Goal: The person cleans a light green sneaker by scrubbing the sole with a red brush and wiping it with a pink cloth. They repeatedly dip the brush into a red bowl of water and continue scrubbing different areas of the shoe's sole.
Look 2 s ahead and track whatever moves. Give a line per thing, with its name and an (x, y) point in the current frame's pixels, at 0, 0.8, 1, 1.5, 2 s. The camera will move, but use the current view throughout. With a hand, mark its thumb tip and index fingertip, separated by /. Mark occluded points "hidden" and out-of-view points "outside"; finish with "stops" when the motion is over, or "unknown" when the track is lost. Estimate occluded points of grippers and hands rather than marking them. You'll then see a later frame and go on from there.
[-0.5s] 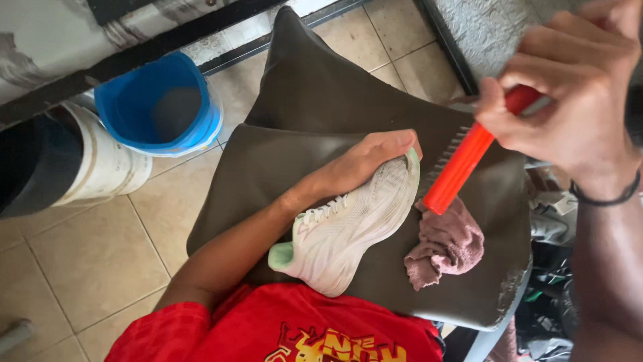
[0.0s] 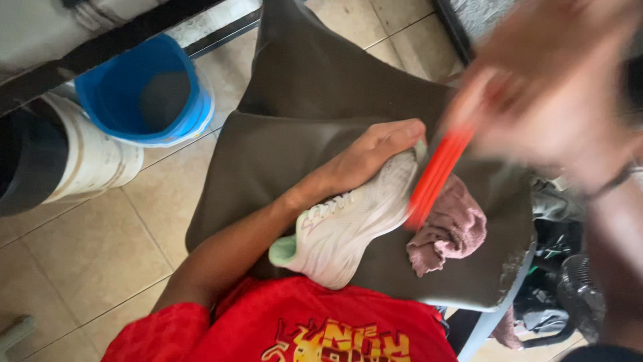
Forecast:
red scrub brush: (474, 113) (484, 106) (483, 110) (475, 131) (469, 126)
left hand: (418, 133)/(402, 160) (418, 140)/(405, 166) (422, 146)/(408, 170) (422, 147)/(420, 172) (425, 149)/(421, 176)
right hand: (452, 118)/(470, 98) (476, 93)/(477, 96) (483, 87)/(493, 119) (461, 89)/(473, 123) (458, 86)/(486, 131)

